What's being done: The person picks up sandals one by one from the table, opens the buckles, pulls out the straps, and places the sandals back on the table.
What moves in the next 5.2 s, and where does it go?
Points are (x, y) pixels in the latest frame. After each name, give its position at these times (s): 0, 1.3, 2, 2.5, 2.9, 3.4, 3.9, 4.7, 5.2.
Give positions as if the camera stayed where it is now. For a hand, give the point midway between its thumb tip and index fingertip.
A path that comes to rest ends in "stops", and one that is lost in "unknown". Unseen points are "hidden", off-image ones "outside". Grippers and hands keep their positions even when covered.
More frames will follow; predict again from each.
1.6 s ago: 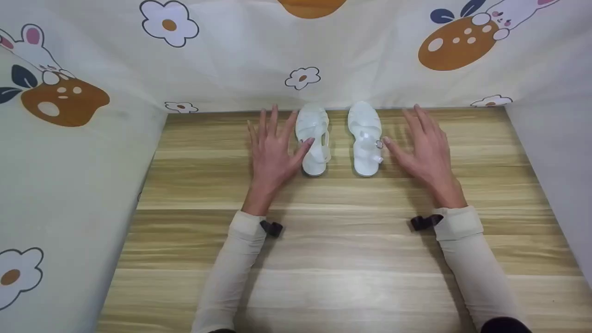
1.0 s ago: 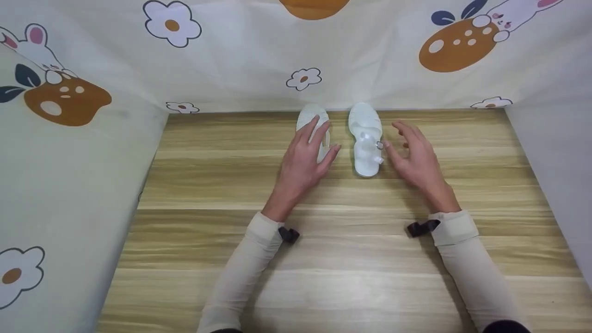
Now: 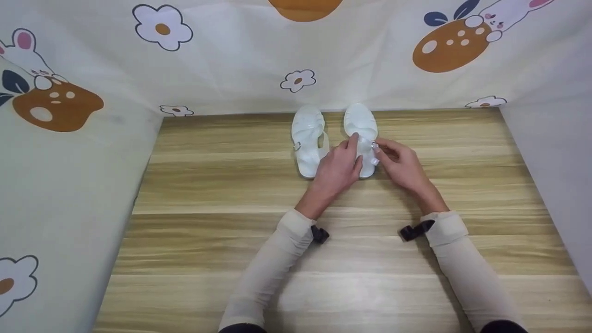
white buckled sandal: (363, 140) (362, 142) (358, 153) (356, 169) (353, 181) (351, 189) stops
left hand: (355, 148) (353, 150) (352, 167) (349, 185) (346, 197) (348, 200) (361, 202) stops
right hand: (370, 148) (370, 150) (370, 167) (370, 185) (368, 197) (365, 205) stops

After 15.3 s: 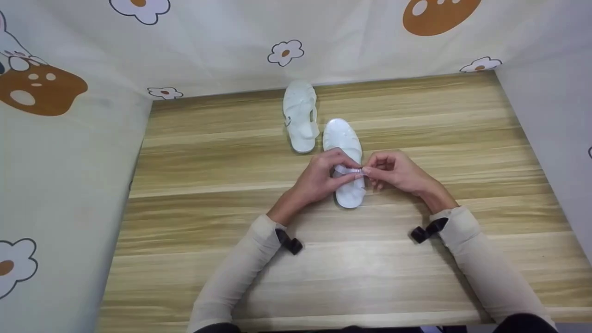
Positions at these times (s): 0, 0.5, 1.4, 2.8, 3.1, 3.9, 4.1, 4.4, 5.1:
left hand: (356, 175) (356, 174) (357, 174) (352, 171) (349, 168) (342, 153) (337, 155) (333, 161) (336, 164)

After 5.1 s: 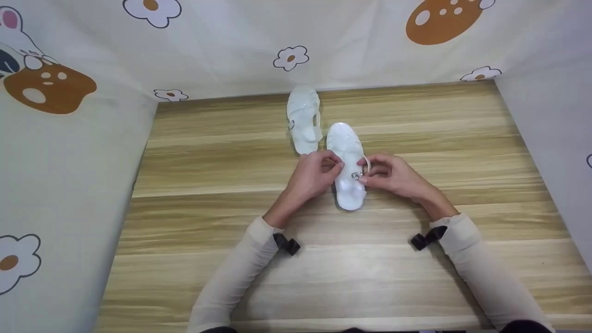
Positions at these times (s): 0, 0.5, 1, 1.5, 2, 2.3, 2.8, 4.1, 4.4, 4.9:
white buckled sandal: (347, 166) (350, 150) (355, 133) (355, 121) (356, 116) stops
left hand: (339, 168) (344, 158) (357, 145) (356, 127) (354, 121) (355, 123) (358, 127) (285, 118) (285, 121) (288, 127)
right hand: (357, 176) (360, 164) (364, 147) (362, 133) (361, 125) (361, 126) (372, 121) (318, 121) (312, 123) (307, 127)

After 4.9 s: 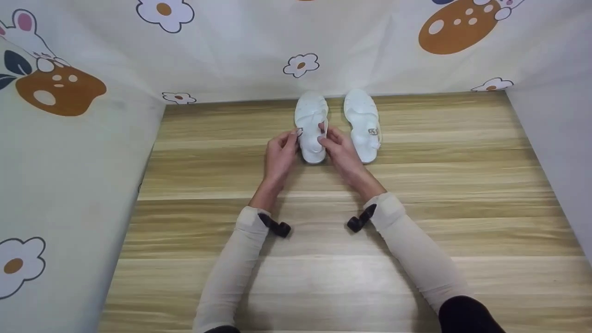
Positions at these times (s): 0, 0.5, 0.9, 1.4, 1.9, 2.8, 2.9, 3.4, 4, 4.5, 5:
white buckled sandal: (312, 129) (321, 133) (326, 146) (330, 161) (331, 170) stops
left hand: (296, 134) (305, 140) (309, 153) (312, 171) (313, 178) stops
right hand: (316, 134) (327, 146) (333, 162) (338, 179) (340, 186) (316, 180) (318, 182) stops

